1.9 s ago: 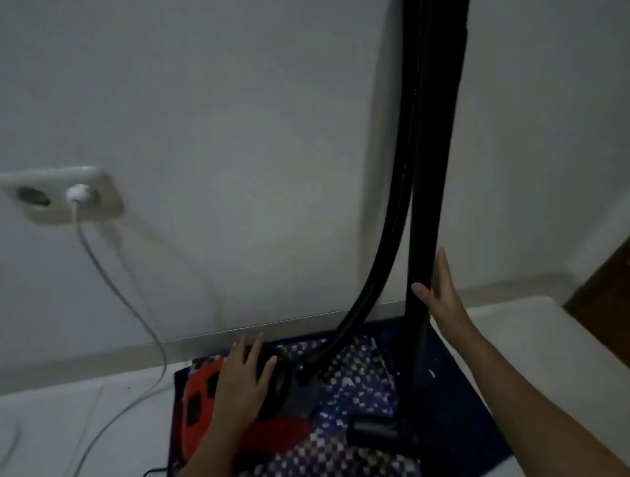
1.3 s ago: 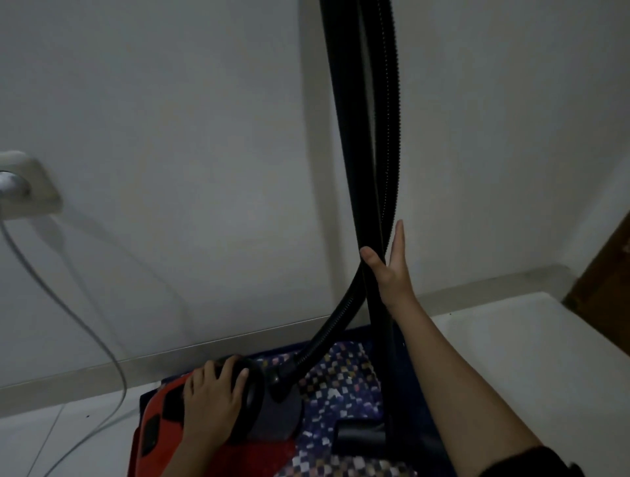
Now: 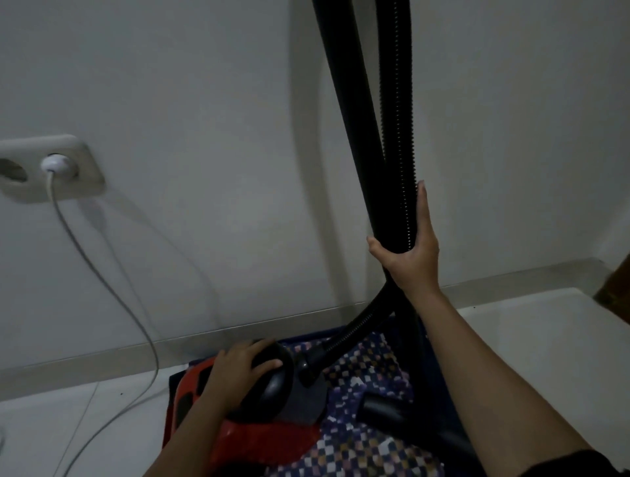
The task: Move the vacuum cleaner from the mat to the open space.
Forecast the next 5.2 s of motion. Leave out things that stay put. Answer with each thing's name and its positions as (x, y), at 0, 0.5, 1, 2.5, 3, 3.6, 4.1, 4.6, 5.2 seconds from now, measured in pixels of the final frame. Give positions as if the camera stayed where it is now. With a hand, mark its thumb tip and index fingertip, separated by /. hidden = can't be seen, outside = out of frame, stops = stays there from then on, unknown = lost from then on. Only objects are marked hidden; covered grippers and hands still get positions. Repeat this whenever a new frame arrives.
red and black vacuum cleaner body: (251, 413) (253, 438) hidden hidden hidden hidden hidden hidden hidden
black vacuum wand with hose and floor nozzle: (389, 231) (471, 174) hidden hidden hidden hidden hidden hidden hidden
left hand: (282, 360)/(275, 336) (296, 370)/(292, 354) unknown
right hand: (370, 239)/(419, 186) (432, 182)/(525, 103) unknown

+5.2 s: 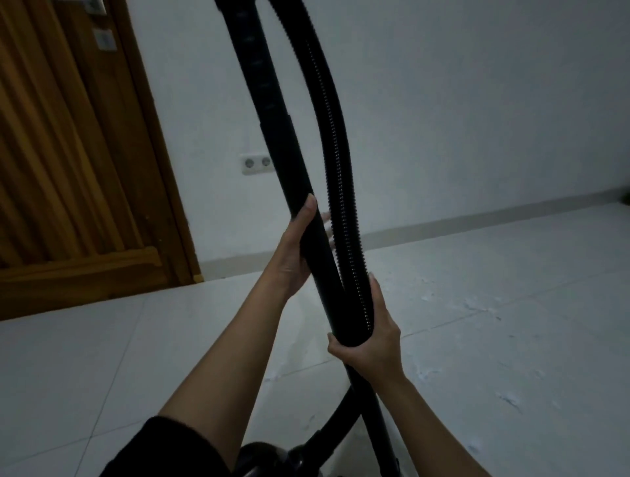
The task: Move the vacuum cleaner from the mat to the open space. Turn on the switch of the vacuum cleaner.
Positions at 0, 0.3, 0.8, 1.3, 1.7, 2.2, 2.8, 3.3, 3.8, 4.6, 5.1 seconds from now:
black vacuum wand with hose and floor nozzle: (333, 295) (336, 290) (350, 286) (354, 276) (364, 249) (359, 275) (340, 345) (360, 387) (350, 397) (309, 431) (299, 433)
left hand: (331, 203)/(339, 187) (343, 214)/(334, 180) (360, 204)/(320, 166) (360, 203)/(313, 163) (352, 107)/(270, 47) (284, 132)/(182, 81) (220, 202)/(152, 143) (221, 274)/(191, 271) (212, 320)/(207, 308) outside outside
right hand: (327, 339)/(366, 269) (328, 343)/(364, 269) (338, 321)/(362, 265) (332, 286)/(358, 241) (353, 294)/(371, 247) (359, 305)/(362, 272) (291, 316)/(299, 277) (291, 360)/(299, 329) (243, 361)/(252, 329) (190, 422)/(201, 386) (182, 428)/(193, 396)

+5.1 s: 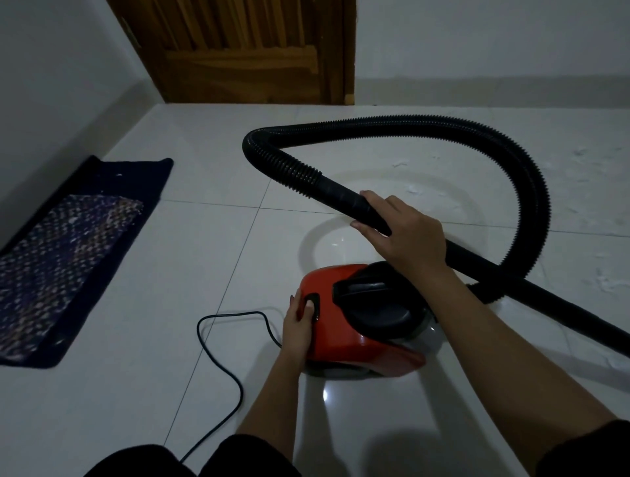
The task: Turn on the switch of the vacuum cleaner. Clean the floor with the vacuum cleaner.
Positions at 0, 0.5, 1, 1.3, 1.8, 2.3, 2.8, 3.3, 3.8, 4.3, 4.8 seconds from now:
black vacuum wand with hose and floor nozzle: (482, 270) (480, 267) (494, 263) (460, 262) (397, 267) (429, 227) (465, 209) (477, 204) hidden hidden hidden
left hand: (311, 298)/(302, 286) (318, 290)/(307, 280) (364, 286)/(373, 262) (335, 293)/(339, 263) (257, 339)/(263, 310) (70, 146)/(108, 154) (180, 210)/(176, 187) (170, 157)/(146, 181) unknown
right hand: (356, 217)/(367, 193) (344, 214)/(354, 192) (348, 202)/(359, 178) (313, 213)/(322, 189) (221, 243)/(227, 210) (223, 230)/(219, 193) (246, 268)/(237, 215) (303, 212)/(321, 254) (393, 434)/(473, 444) outside unknown

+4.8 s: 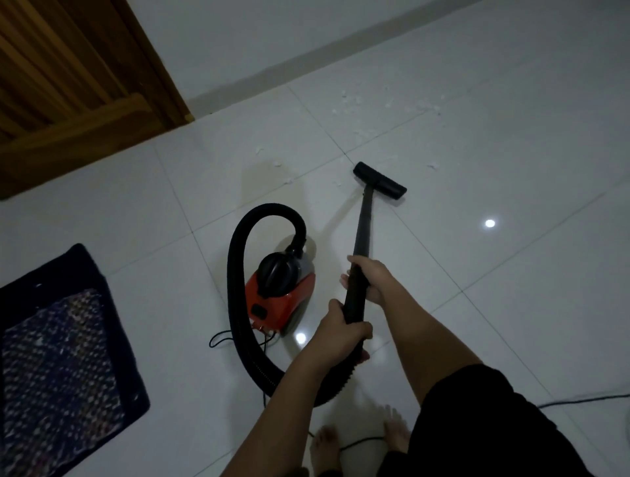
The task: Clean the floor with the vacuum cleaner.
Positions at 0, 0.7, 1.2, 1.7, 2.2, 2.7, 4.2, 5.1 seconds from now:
black vacuum wand with hose and floor nozzle: (361, 251) (368, 266) (365, 271) (358, 276) (357, 271) (371, 245) (321, 181) (310, 144)
left hand: (372, 331)/(358, 315) (380, 351)/(374, 317) (387, 356)/(374, 315) (392, 365)/(371, 321) (400, 346)/(373, 309) (440, 303)/(400, 277) (380, 205)/(347, 192) (353, 161)/(337, 157)
right hand: (344, 262)/(350, 263) (353, 276)/(359, 272) (354, 294)/(359, 286) (350, 300)/(355, 291) (352, 292)/(356, 285) (371, 271)/(371, 265) (327, 204)/(327, 203) (318, 167)/(316, 168)

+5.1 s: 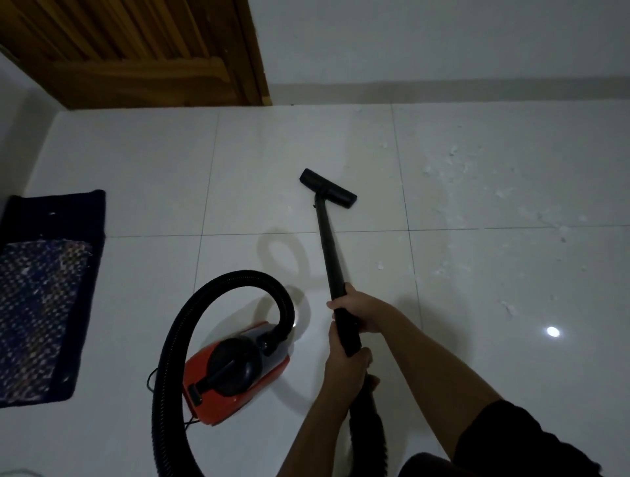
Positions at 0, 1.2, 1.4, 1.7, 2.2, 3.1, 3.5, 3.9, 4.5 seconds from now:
black vacuum wand with hose and floor nozzle: (334, 270) (319, 205) (332, 199) (351, 189) (365, 164) (365, 129) (372, 120) (380, 116) (377, 122)
left hand: (365, 356)/(353, 321) (331, 278)/(326, 243) (345, 270)/(341, 236) (371, 259)/(363, 229) (387, 225)/(377, 199) (394, 179)/(378, 161) (401, 167)/(388, 149) (408, 167)/(396, 145) (395, 176)/(385, 156)
right hand: (327, 305)/(332, 292) (310, 234)/(314, 232) (324, 228)/(327, 226) (342, 219)/(345, 217) (358, 193)/(360, 191) (361, 159)/(363, 158) (367, 149)/(368, 150) (375, 147)/(375, 149) (368, 152)/(372, 152)

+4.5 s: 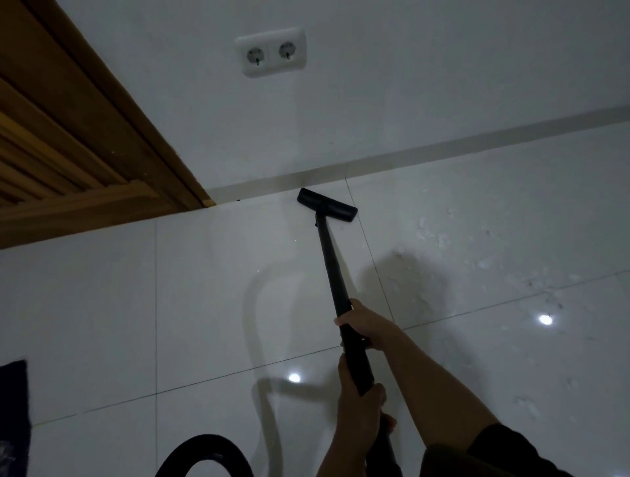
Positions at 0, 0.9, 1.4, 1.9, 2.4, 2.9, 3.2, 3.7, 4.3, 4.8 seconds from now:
black vacuum wand with hose and floor nozzle: (338, 285) (286, 365) (265, 400) (271, 410) (277, 421) (240, 446) (221, 460) (211, 409) (222, 432) outside
left hand: (378, 394)/(357, 347) outside/(282, 443) outside outside outside outside outside outside outside outside
right hand: (334, 323)/(339, 310) (275, 394)/(291, 376) (251, 431)/(271, 409) (258, 438)/(281, 412) (266, 443)/(285, 424) (226, 469)/(251, 452) outside/(234, 461) (202, 434)/(227, 416) (210, 455)/(236, 436) outside

